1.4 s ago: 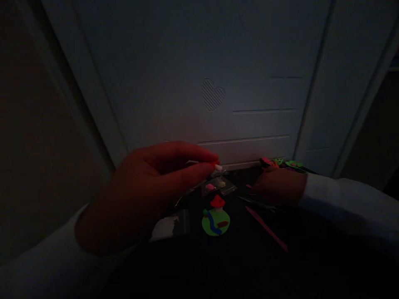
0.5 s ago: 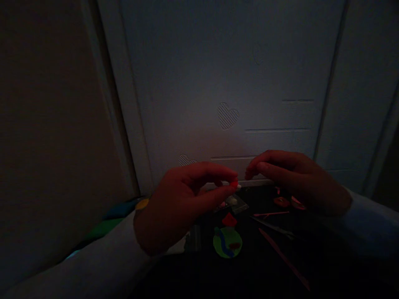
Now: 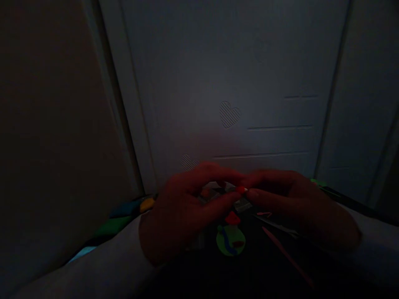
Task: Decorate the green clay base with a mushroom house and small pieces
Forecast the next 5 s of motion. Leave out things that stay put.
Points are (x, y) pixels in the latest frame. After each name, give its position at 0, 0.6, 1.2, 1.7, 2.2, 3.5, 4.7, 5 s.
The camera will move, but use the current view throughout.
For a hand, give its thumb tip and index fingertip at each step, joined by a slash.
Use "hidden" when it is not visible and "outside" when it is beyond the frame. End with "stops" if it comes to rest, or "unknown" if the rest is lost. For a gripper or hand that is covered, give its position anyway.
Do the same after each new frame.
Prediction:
left hand: (238, 198)/(243, 181) (240, 194)/(246, 189) (240, 190)/(241, 190) (236, 191)/(240, 189) (242, 196)/(245, 193) (241, 195)/(245, 189) (245, 198)/(249, 191) (239, 194)/(240, 184)
right hand: (246, 197)/(237, 197) (247, 200)/(241, 199) (247, 200)/(243, 197) (247, 200)/(242, 198) (249, 197)/(244, 203) (262, 202)/(261, 193) (256, 201)/(252, 193) (269, 182)/(264, 174)

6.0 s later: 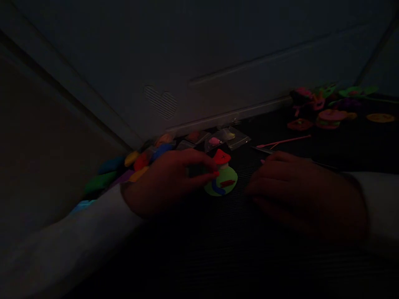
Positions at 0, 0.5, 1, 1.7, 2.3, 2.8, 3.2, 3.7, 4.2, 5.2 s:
tiny clay mushroom with red cap and white stem: (216, 174) (209, 220) (208, 223) (206, 221) stops
left hand: (216, 179)/(217, 171) (203, 223)/(212, 221) (205, 224)/(212, 222) (206, 223)/(214, 220) (203, 214)/(209, 206) (208, 224)/(216, 209) (209, 221)/(216, 209) (201, 205)/(208, 201) (210, 230)/(220, 232) (201, 196)/(207, 198)
right hand: (259, 199)/(248, 199) (262, 200)/(250, 199) (262, 199)/(250, 198) (263, 200)/(252, 198) (263, 199)/(252, 198) (263, 199)/(253, 198) (263, 199)/(252, 199) (261, 198)/(249, 192) (263, 209)/(250, 206) (258, 199)/(245, 196)

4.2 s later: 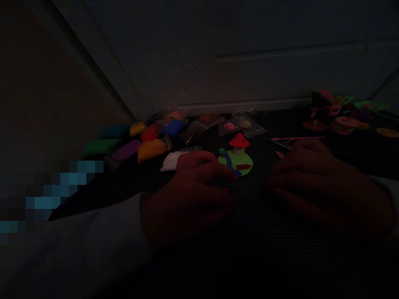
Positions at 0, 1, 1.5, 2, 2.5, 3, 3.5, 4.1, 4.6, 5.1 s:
left hand: (226, 204)/(235, 208) (232, 168)/(233, 173) (228, 165)/(225, 153) (226, 168)/(224, 153) (227, 173)/(224, 152) unknown
right hand: (283, 191)/(268, 187) (278, 181)/(266, 178) (271, 185)/(258, 181) stops

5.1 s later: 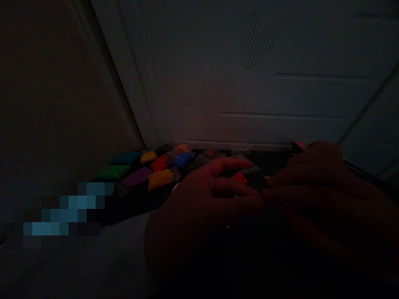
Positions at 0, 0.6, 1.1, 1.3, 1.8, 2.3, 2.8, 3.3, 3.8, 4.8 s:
left hand: (265, 204)/(255, 170) (256, 201)/(251, 169) (257, 203)/(251, 168) (259, 202)/(252, 168) (266, 206)/(253, 170) (261, 211)/(257, 175) (245, 236)/(256, 229) (240, 229)/(255, 202) (227, 218)/(226, 210) (227, 227)/(225, 227)
right hand: (283, 201)/(270, 200) (280, 203)/(266, 199) (286, 199)/(278, 197) (288, 200)/(275, 195) (269, 207)/(256, 188) (283, 201)/(272, 196) (283, 201)/(272, 194) (281, 199)/(276, 192) (279, 197)/(277, 193) (250, 217)/(241, 213)

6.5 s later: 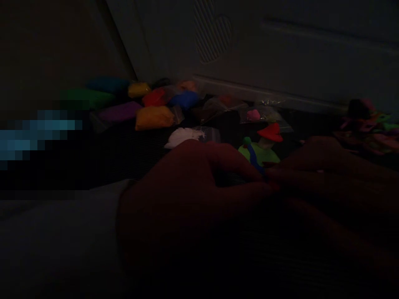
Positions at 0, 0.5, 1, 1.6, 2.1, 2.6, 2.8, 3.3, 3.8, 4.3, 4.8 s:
tiny clay mushroom with red cap and white stem: (273, 188) (274, 188) (262, 187) (247, 194) stops
left hand: (271, 190)/(268, 191) (273, 193)/(269, 190) (258, 189)/(258, 185) (245, 193)/(246, 193) (255, 189)/(265, 186) (289, 204)/(293, 199) (281, 197)/(286, 200) (264, 172)/(281, 179) (251, 173)/(263, 155) (260, 174)/(268, 128) (264, 186)/(267, 129)
right hand: (296, 206)/(268, 183) (309, 199)/(298, 188) (300, 195)/(289, 186) (276, 211)/(265, 210) (288, 200)/(283, 197) (290, 205)/(289, 215) (296, 206)/(288, 215) (315, 200)/(283, 182) (309, 185)/(285, 176) (306, 187)/(285, 179) (308, 189)/(287, 184)

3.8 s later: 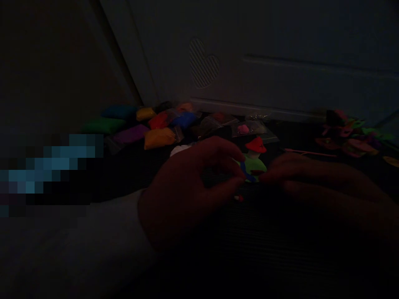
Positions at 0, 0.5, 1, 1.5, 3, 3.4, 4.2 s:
left hand: (238, 181)/(245, 166) (244, 181)/(247, 146) (247, 190)/(247, 146) (262, 188)/(254, 149) (251, 180)/(250, 157) (252, 178)/(250, 157) (259, 190)/(255, 169)
right hand: (278, 187)/(261, 182) (276, 189)/(261, 184) (278, 191)/(263, 188) (270, 200)/(260, 187) (267, 195)/(256, 183) (268, 193)/(257, 182) (271, 191)/(263, 183)

